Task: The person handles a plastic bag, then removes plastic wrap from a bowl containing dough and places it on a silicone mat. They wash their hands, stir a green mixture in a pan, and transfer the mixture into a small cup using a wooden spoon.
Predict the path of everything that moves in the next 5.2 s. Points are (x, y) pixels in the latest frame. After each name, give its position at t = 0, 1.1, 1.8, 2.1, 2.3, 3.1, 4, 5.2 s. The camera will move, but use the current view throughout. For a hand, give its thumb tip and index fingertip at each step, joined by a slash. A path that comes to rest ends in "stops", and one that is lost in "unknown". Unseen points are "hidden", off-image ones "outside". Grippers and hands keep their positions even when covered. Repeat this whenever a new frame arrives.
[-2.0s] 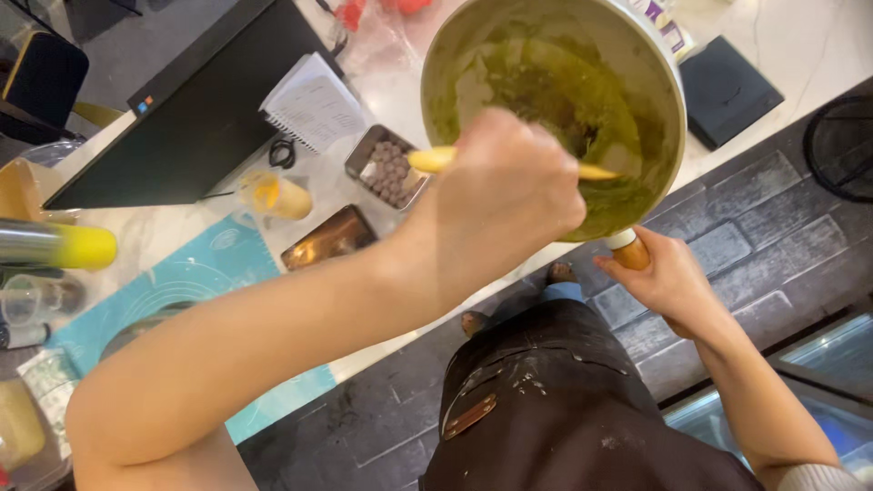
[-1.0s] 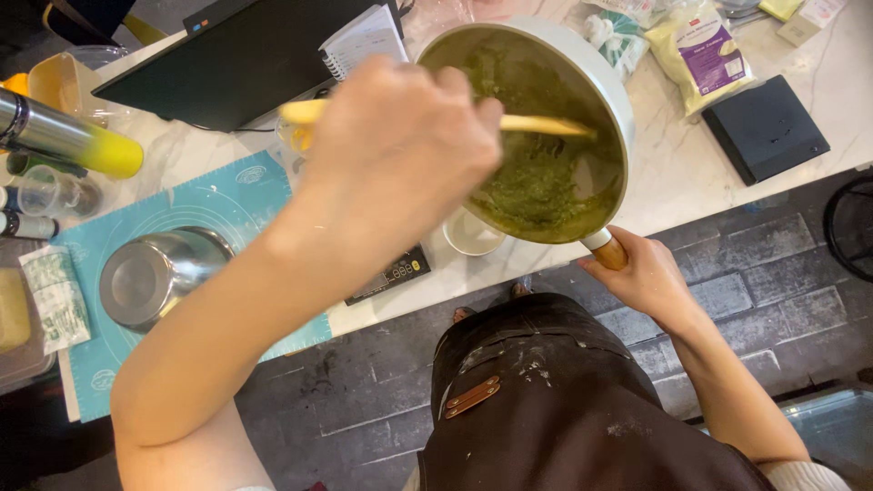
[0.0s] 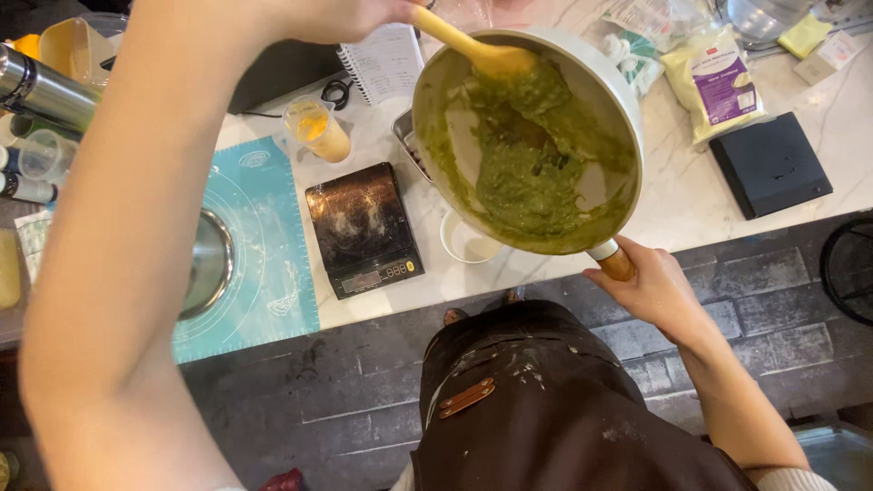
white pan with wooden handle: (528, 140) (509, 146) (520, 138) (513, 141) (518, 133) (510, 158) (521, 154) (519, 170)
yellow spatula: (416, 18) (384, 193) (439, 119) (445, 117) (371, 124) (339, 176) (360, 198) (378, 222)
left hand: (415, 16)/(419, 20) (387, 195)/(410, 168) (444, 143)/(433, 159) (441, 125)/(438, 141) (365, 131)/(364, 129) (355, 182)/(368, 159) (353, 208)/(367, 185) (355, 239)/(371, 214)
right hand: (586, 275)/(597, 247) (575, 270)/(589, 243) (564, 271)/(577, 241) (560, 269)/(574, 243) (564, 256)/(577, 230) (559, 255)/(569, 243) stops

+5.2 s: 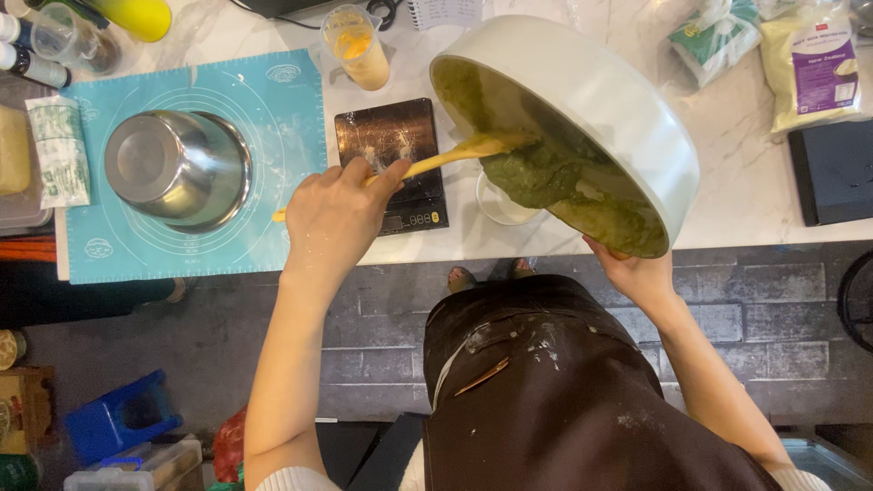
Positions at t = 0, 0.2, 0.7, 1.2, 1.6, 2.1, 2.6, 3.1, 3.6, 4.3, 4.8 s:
white pan with wooden handle: (566, 136) (573, 132) (565, 136) (568, 133) (577, 125) (576, 125) (586, 113) (586, 121) (579, 121) (563, 125) (557, 121)
yellow spatula: (409, 170) (414, 175) (417, 177) (415, 181) (402, 176) (390, 170) (392, 148) (439, 192) (451, 216) (442, 203) (448, 176)
left hand: (381, 185)/(403, 160) (394, 190)/(406, 166) (391, 194)/(410, 169) (387, 199)/(409, 171) (380, 199)/(390, 171) (377, 193)/(378, 163) (372, 187)/(368, 153) (421, 221)/(418, 197) (440, 236)/(438, 216) (405, 231)/(442, 184) (439, 191)/(462, 150)
right hand: (589, 235)/(601, 218) (588, 234)/(600, 217) (592, 229)/(608, 209) (592, 225)/(608, 208) (593, 221)/(606, 205) (593, 226)/(608, 210) (589, 227)/(602, 210) (588, 231)/(598, 218) (584, 225)/(593, 213) (590, 212)/(609, 186) (582, 213)/(597, 192)

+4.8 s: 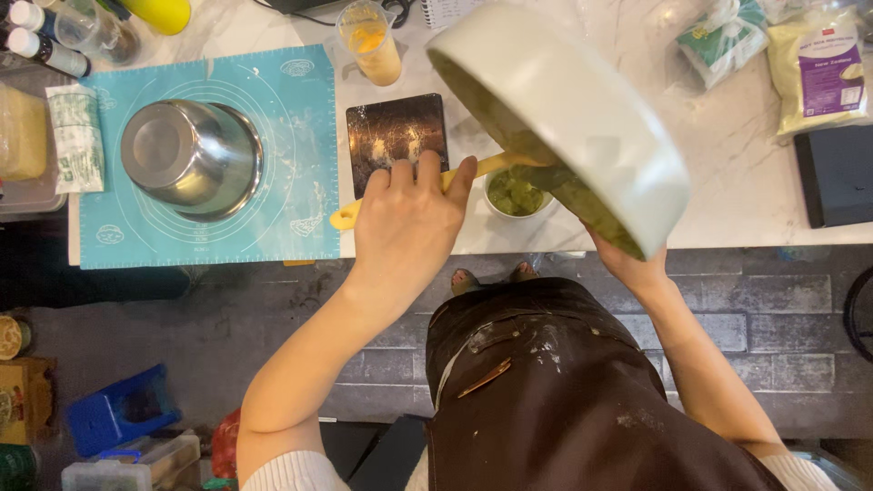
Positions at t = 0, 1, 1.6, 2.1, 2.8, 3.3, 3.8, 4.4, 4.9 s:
white pan with wooden handle: (559, 128) (545, 140) (572, 124) (568, 106) (603, 74) (655, 78) (719, 73) (741, 75) (663, 108)
yellow spatula: (450, 180) (455, 199) (439, 189) (463, 222) (460, 209) (455, 219) (449, 218) (426, 198) (548, 166)
left hand: (440, 194)/(463, 155) (440, 210)/(458, 184) (421, 211)/(422, 198) (454, 237)/(454, 218) (441, 223)/(446, 207) (431, 236)/(436, 219) (422, 237)/(430, 216) (393, 224)/(400, 198) (486, 198)/(534, 158)
right hand: (583, 219)/(598, 199) (585, 217)/(599, 199) (581, 224)/(594, 207) (576, 215)/(593, 195) (582, 186)/(598, 174) (600, 184)/(621, 168) (648, 204)/(670, 206) (660, 239)/(675, 238) (663, 266)/(668, 268)

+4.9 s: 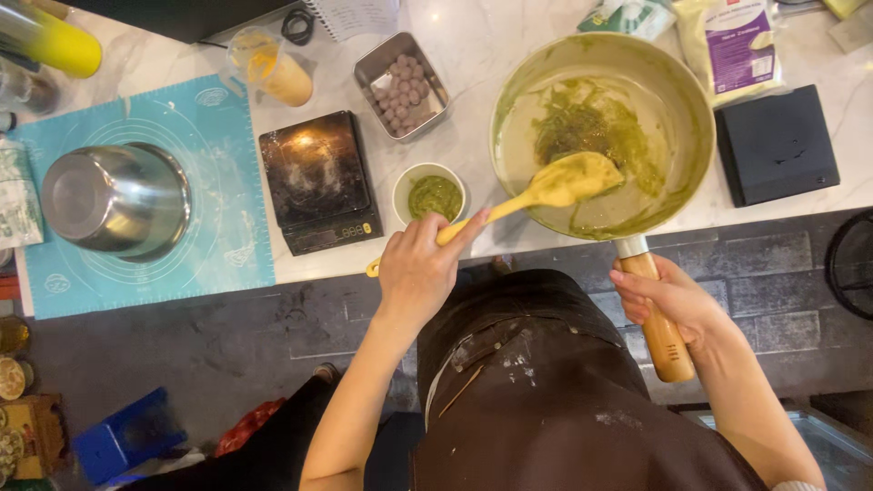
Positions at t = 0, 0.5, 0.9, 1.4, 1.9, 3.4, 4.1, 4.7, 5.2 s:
white pan with wooden handle: (602, 136) (609, 98) (589, 99) (595, 108) (598, 112) (567, 126) (569, 131) (600, 127) (588, 131)
yellow spatula: (498, 213) (427, 239) (380, 221) (462, 185) (330, 226) (363, 207) (396, 199) (410, 219) (304, 222)
left hand: (451, 242)/(484, 210) (383, 279)/(431, 227) (328, 258)/(376, 212) (408, 223)/(433, 190) (270, 260)/(315, 219) (285, 269)/(300, 224) (335, 245)/(348, 207) (331, 254)/(382, 215) (222, 263)/(266, 222)
right hand: (615, 275)/(621, 275) (617, 267)/(620, 265) (592, 263)/(593, 261) (588, 272)/(586, 270) (581, 280)/(581, 280) (574, 310)/(570, 316) (595, 298)/(592, 309) (609, 305)/(603, 307) (599, 293)/(595, 298)

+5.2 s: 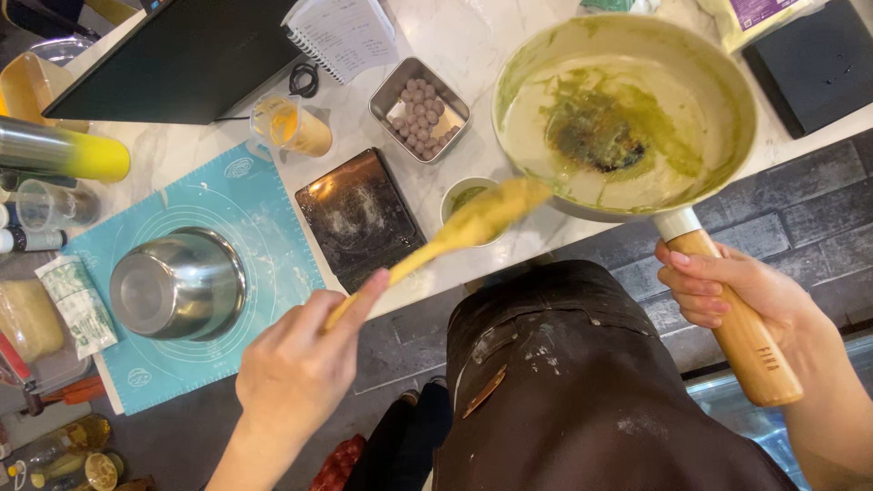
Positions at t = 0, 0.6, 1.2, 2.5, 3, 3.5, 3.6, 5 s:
white pan with wooden handle: (623, 116) (672, 103) (631, 196) (667, 168) (661, 170) (640, 185) (630, 189) (671, 127)
yellow spatula: (409, 263) (462, 191) (599, 124) (527, 134) (498, 209) (531, 283) (531, 286) (442, 275)
left hand: (351, 315)/(384, 271) (417, 236)/(426, 204) (600, 136)/(617, 118) (518, 145)/(528, 129) (473, 225)/(498, 195) (513, 303)/(517, 273) (513, 309)/(518, 279) (413, 310)/(421, 285)
right hand: (674, 258)/(669, 263) (653, 293)/(664, 286) (647, 324)/(649, 316) (654, 318)/(661, 307) (643, 316)/(659, 305) (643, 324)/(658, 299) (640, 325)/(656, 302) (630, 268)/(642, 268)

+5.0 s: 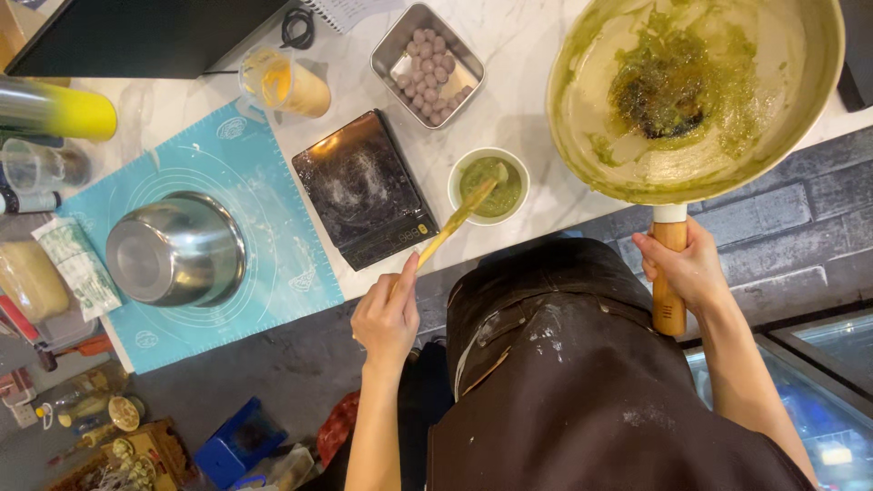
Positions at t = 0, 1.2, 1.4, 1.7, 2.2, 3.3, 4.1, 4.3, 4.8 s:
white pan with wooden handle: (696, 82) (665, 90) (665, 90) (665, 90) (665, 90) (665, 90) (658, 103) stops
yellow spatula: (436, 243) (437, 254) (430, 248) (424, 247) (421, 252) (429, 224) (512, 23) (516, 21) (594, 87)
left hand: (407, 278)/(415, 253) (405, 279)/(418, 256) (398, 275)/(412, 252) (393, 272)/(406, 248) (389, 279)/(406, 251) (403, 254)/(410, 226) (513, 32)/(513, 30) (518, 32)/(520, 31) (600, 87)/(585, 88)
right hand: (636, 238)/(649, 237) (590, 239)/(646, 203) (505, 249)/(548, 169) (478, 235)/(513, 154) (473, 228)/(503, 157) (641, 235)/(680, 222) (610, 240)/(616, 261) stops

